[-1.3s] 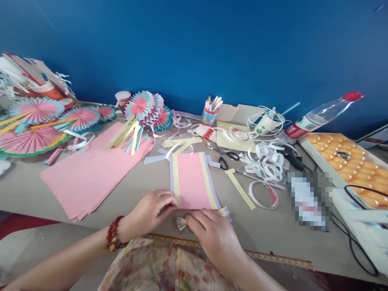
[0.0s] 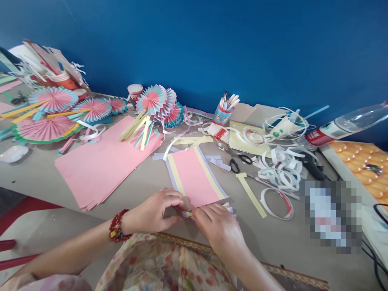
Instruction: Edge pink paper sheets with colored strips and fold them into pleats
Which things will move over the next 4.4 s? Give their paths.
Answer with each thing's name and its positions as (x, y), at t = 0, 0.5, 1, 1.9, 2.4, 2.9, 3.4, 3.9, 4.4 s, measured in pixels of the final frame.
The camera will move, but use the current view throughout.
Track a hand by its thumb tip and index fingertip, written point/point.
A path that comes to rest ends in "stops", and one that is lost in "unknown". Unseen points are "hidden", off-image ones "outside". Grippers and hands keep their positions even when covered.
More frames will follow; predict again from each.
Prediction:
pleated pink paper with striped edges: (205, 211) (203, 211) (203, 211) (204, 213) (200, 212) (198, 211) (194, 207) (217, 201) (216, 202)
left hand: (183, 217)/(185, 216) (184, 213)/(189, 212) (183, 215)/(190, 213) (182, 217)/(189, 217) (181, 217)/(188, 213) (180, 215)/(189, 210) (185, 210)/(190, 205) (196, 189)/(197, 190) (196, 192)/(194, 190)
right hand: (196, 212)/(198, 221) (200, 213)/(199, 217) (202, 215)/(197, 216) (200, 217)/(195, 218) (199, 216)/(196, 220) (199, 214)/(195, 216) (196, 210)/(197, 213) (200, 195)/(202, 196) (199, 195)/(201, 197)

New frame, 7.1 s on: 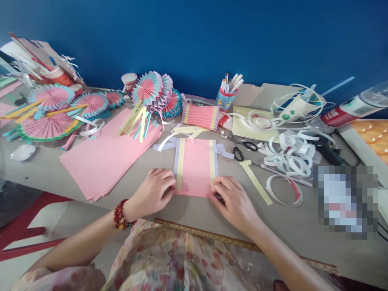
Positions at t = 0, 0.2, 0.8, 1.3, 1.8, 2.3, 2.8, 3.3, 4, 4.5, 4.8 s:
left hand: (173, 188)/(172, 192) (173, 188)/(172, 192) (172, 189)/(171, 192) (170, 188)/(170, 189) (169, 188)/(173, 182) (170, 189)/(173, 182) (170, 188)/(173, 183) (166, 191)/(185, 191) (154, 197)/(178, 193) (185, 217)/(200, 202) (188, 221)/(203, 203)
right hand: (212, 192)/(214, 197) (211, 192)/(215, 197) (213, 192)/(216, 196) (213, 192)/(217, 196) (213, 191)/(216, 196) (214, 192)/(217, 197) (214, 191)/(216, 195) (213, 194)/(199, 194) (208, 197)/(195, 195) (209, 199)/(198, 196) (223, 195)/(220, 198)

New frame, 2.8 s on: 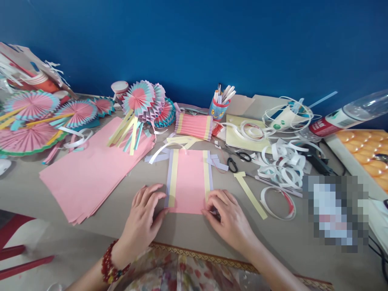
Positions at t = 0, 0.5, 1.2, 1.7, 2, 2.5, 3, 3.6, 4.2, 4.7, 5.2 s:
left hand: (163, 206)/(166, 199) (158, 209)/(178, 208) (145, 216)/(171, 210) (178, 238)/(194, 220) (182, 242)/(197, 221) (184, 247)/(197, 220) (185, 247)/(196, 219) (183, 246)/(196, 220) (163, 249)/(173, 221) (155, 225)/(166, 211) (149, 211)/(158, 208)
right hand: (208, 207)/(211, 212) (208, 211)/(193, 211) (203, 214)/(189, 212) (204, 216)/(192, 214) (217, 212)/(215, 215) (218, 210)/(220, 215) (210, 225)/(198, 210) (220, 230)/(207, 213) (223, 230)/(211, 213) (201, 222)/(197, 207) (198, 209)/(200, 211)

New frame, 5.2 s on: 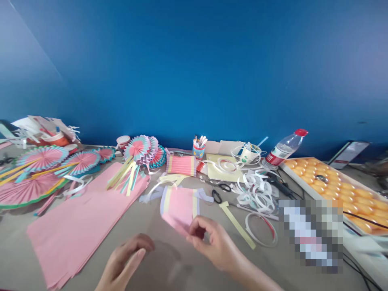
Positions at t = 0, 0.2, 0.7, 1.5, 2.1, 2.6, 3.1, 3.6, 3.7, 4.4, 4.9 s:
pink sheet with yellow and lilac edges: (180, 209) (174, 210) (167, 183) (185, 213) (184, 212) stops
left hand: (144, 249)/(153, 247) (167, 244)/(173, 236) (152, 223)/(168, 208) (171, 246)/(170, 250) (170, 235)/(168, 238) (169, 232)/(164, 238) (167, 232)/(165, 238) (164, 231)/(172, 239) (163, 231)/(173, 238) (161, 232)/(172, 241) (161, 233)/(170, 243)
right hand: (189, 240)/(191, 242) (174, 247)/(174, 249) (220, 229)/(216, 219) (205, 248)/(201, 252) (198, 237)/(200, 242) (192, 236)/(193, 240) (191, 234)/(192, 238) (193, 234)/(192, 239) stops

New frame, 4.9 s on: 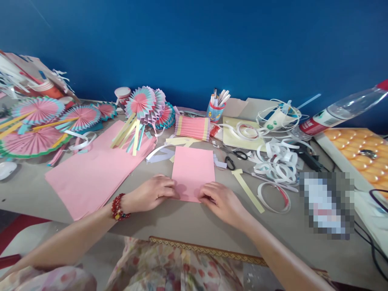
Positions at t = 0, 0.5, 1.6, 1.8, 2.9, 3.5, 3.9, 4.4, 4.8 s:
left hand: (170, 192)/(178, 200) (170, 193)/(178, 200) (172, 198)/(178, 202) (174, 203)/(177, 206) (175, 201)/(187, 201) stops
right hand: (203, 197)/(202, 202) (202, 197)/(201, 200) (200, 197)/(200, 198) (200, 198)/(200, 199) (213, 198)/(212, 202) (214, 200)/(213, 206) (215, 200)/(212, 206) (217, 199)/(212, 202) (216, 205)/(200, 200)

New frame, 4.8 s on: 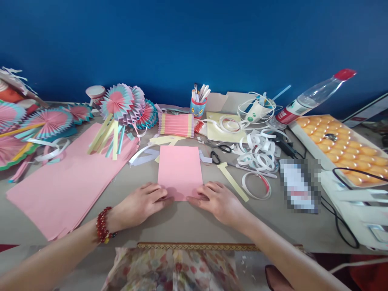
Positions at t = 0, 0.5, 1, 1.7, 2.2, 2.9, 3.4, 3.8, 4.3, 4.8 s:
pink sheet with yellow and lilac edges: (180, 173) (180, 172) (181, 173) (179, 173) (179, 173) (179, 171) (174, 161) (165, 149) (176, 165) (181, 167)
left hand: (161, 202)/(175, 199) (174, 225)/(180, 199) (175, 228)/(183, 197) (164, 226)/(171, 197) (151, 222)/(159, 200) (150, 209)/(157, 193) (173, 191)/(177, 186) (141, 170)/(156, 157) (179, 189)/(184, 184) (165, 192)/(166, 194)
right hand: (203, 200)/(187, 198) (196, 211)/(188, 205) (201, 209)/(193, 197) (198, 212)/(192, 196) (203, 211)/(193, 195) (191, 201)/(184, 196) (181, 192)/(177, 194) (220, 173)/(211, 166) (191, 194)/(190, 195) (198, 193)/(196, 197)

